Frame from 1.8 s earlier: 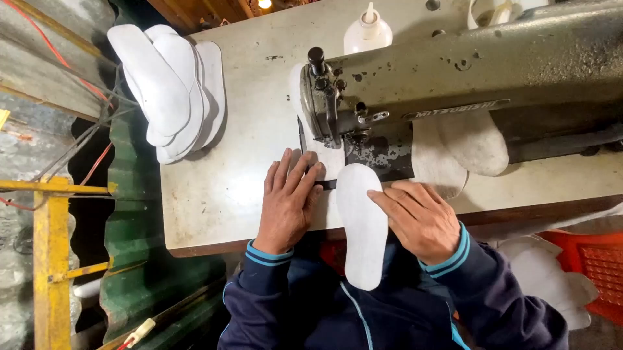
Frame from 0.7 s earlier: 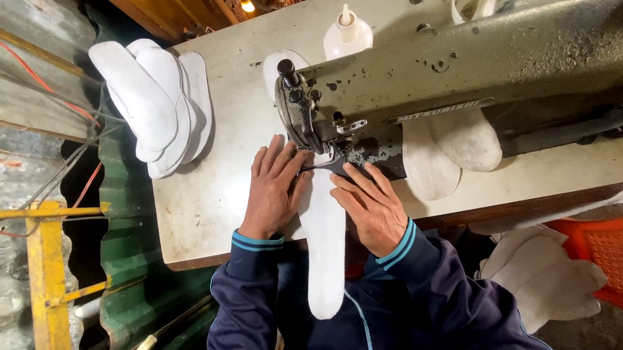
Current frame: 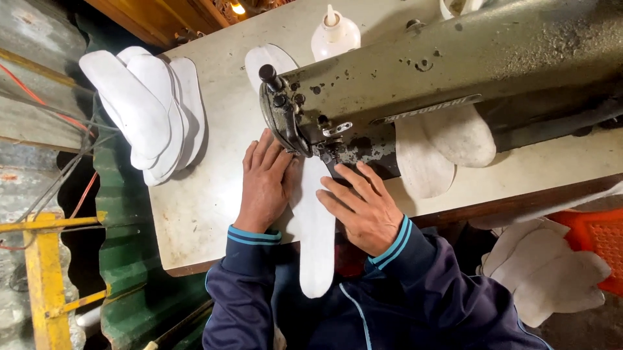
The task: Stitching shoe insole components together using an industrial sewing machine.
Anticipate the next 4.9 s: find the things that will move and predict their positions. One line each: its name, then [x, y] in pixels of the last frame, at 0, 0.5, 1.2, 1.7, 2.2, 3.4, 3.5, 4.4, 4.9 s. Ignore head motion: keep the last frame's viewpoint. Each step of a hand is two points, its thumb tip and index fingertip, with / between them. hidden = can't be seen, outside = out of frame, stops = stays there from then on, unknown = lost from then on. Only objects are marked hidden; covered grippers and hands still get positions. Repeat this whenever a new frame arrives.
white fabric insole: [282, 98] [276, 88] [245, 105] [218, 99] [141, 123] stops
white fabric insole: [315, 226] [319, 213] [315, 192] [315, 185] [317, 176] [311, 158] [311, 156] [308, 138] [306, 130]
left hand: [295, 162]/[296, 148] [288, 153]/[285, 132] [258, 146]/[230, 139] [197, 142]/[198, 143] [268, 178]/[257, 160] [316, 194]/[307, 166] [315, 193]/[305, 166] [306, 179]/[299, 149] [307, 180]/[298, 151]
right hand: [344, 201]/[318, 194] [347, 197]/[319, 182] [343, 203]/[321, 193] [345, 207]/[321, 201] [338, 216]/[319, 195] [329, 213]/[328, 191] [331, 213]/[330, 195] [328, 209]/[330, 188] [323, 208]/[328, 179]

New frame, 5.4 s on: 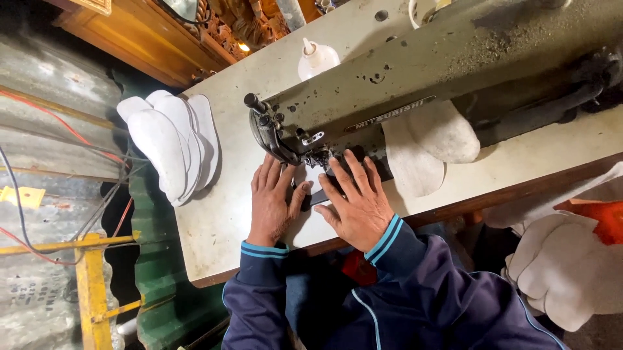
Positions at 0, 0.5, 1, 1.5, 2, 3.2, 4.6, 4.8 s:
white fabric insole: [294, 139] [289, 135] [271, 146] [267, 174] [293, 199] [318, 204] [319, 179] [317, 175]
left hand: [306, 186]/[297, 160] [302, 179]/[299, 161] [302, 181]/[299, 168] [309, 192]/[300, 171] [312, 202]/[302, 186] [325, 234]/[315, 208] [314, 202]/[307, 177] [309, 199]/[303, 174]
right hand: [314, 207]/[320, 178] [314, 208]/[320, 177] [316, 208]/[322, 177] [317, 208]/[323, 178] [320, 205]/[324, 178] [331, 199]/[323, 185] stops

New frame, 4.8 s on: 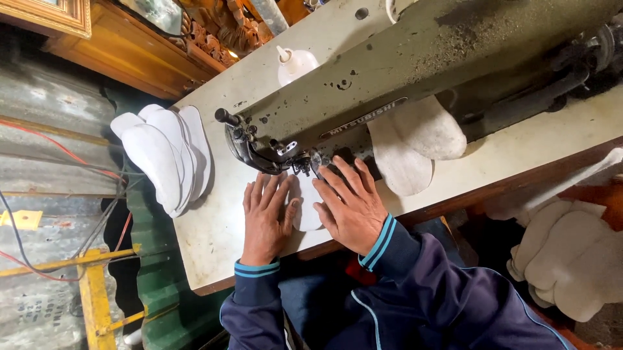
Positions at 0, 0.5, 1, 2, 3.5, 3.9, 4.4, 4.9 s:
white fabric insole: [303, 179] [297, 168] [295, 159] [287, 147] [258, 191] [288, 207] [308, 208] [309, 203]
left hand: [298, 202]/[290, 178] [289, 193]/[286, 171] [294, 192]/[288, 171] [291, 183]/[287, 163] [305, 202]/[295, 181] [313, 214]/[301, 194] [340, 243]/[328, 215] [313, 259]/[312, 240]
right hand: [315, 203]/[314, 182] [314, 203]/[318, 189] [312, 203]/[314, 185] [309, 205]/[312, 181] [308, 207]/[310, 181] [310, 204]/[312, 181] [320, 201]/[316, 186] [320, 241]/[309, 220]

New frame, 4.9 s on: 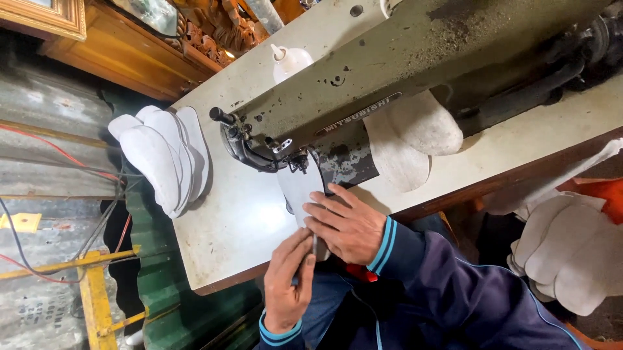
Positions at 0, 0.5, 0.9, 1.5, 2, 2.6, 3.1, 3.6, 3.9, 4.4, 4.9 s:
white fabric insole: [307, 202] [305, 196] [305, 189] [306, 174] [308, 162] [297, 156] [298, 148] [291, 138] [264, 145] [252, 141] [252, 141]
white fabric insole: hidden hidden hidden hidden hidden hidden [616, 247] [507, 239] [362, 233] [303, 264] [309, 238]
left hand: [312, 258]/[310, 238] [316, 246]/[313, 223] [322, 241]/[310, 214] [310, 223]/[301, 198] [305, 210]/[301, 192] [298, 203]/[289, 184] [294, 192]/[286, 176] [285, 180]/[282, 168] [283, 180]/[276, 164] [275, 233]/[265, 210] [282, 221]/[295, 198]
right hand: [319, 240]/[307, 219] [342, 297]/[338, 263] [465, 237]/[463, 242] [549, 257]/[583, 260] [559, 263]/[596, 264] [563, 262]/[612, 268] [599, 272]/[598, 273] [530, 265]/[525, 255] [384, 265]/[397, 243] [311, 256]/[313, 263] [318, 222]/[317, 225]

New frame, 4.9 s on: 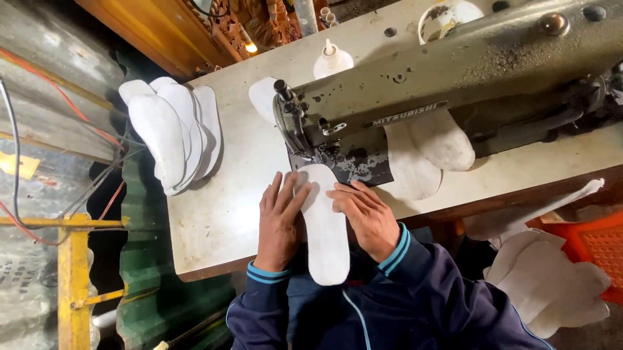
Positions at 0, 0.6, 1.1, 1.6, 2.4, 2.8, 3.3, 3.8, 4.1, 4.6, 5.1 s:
white fabric insole: [284, 121] [281, 118] [242, 127] [240, 132] [182, 131] stops
white fabric insole: [324, 224] [317, 207] [315, 193] [316, 182] [313, 165] [316, 158] [314, 150] [311, 143] [306, 137] [291, 137] [272, 148]
left hand: [294, 207]/[313, 185] [285, 162]/[290, 144] [261, 150]/[246, 155] [243, 164]/[236, 145] [197, 156]/[184, 145] [302, 180]/[303, 162] [301, 177]/[299, 158] [303, 177]/[302, 159] [301, 175]/[300, 157] [304, 174]/[304, 159] [303, 179]/[304, 161]
right hand: [341, 206]/[337, 211] [341, 205]/[322, 196] [333, 218]/[316, 206] [338, 220]/[317, 207] [326, 214]/[313, 199] [324, 211]/[323, 191] [321, 210]/[322, 190] [317, 214]/[319, 188] [317, 214]/[321, 188] [312, 214]/[318, 182] [313, 210]/[318, 180]

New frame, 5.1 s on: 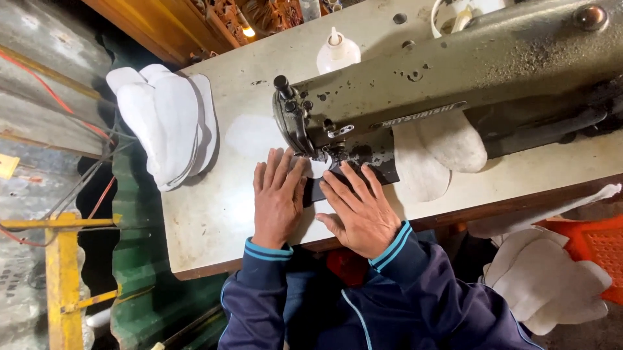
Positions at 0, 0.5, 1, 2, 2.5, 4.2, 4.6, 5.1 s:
white fabric insole: [273, 148] [276, 190] [311, 209] [321, 192] [325, 179] [317, 141] [318, 133] [319, 128]
left hand: [305, 180]/[306, 161] [312, 191]/[305, 173] [327, 215]/[317, 190] [318, 217]/[317, 191] [316, 217]/[317, 188] [291, 184]/[297, 163] [291, 170]/[296, 160] [292, 167]/[297, 155]
right hand: [316, 216]/[322, 184] [320, 214]/[324, 184] [332, 205]/[327, 181] [341, 206]/[329, 186] [345, 210]/[332, 190] outside outside outside

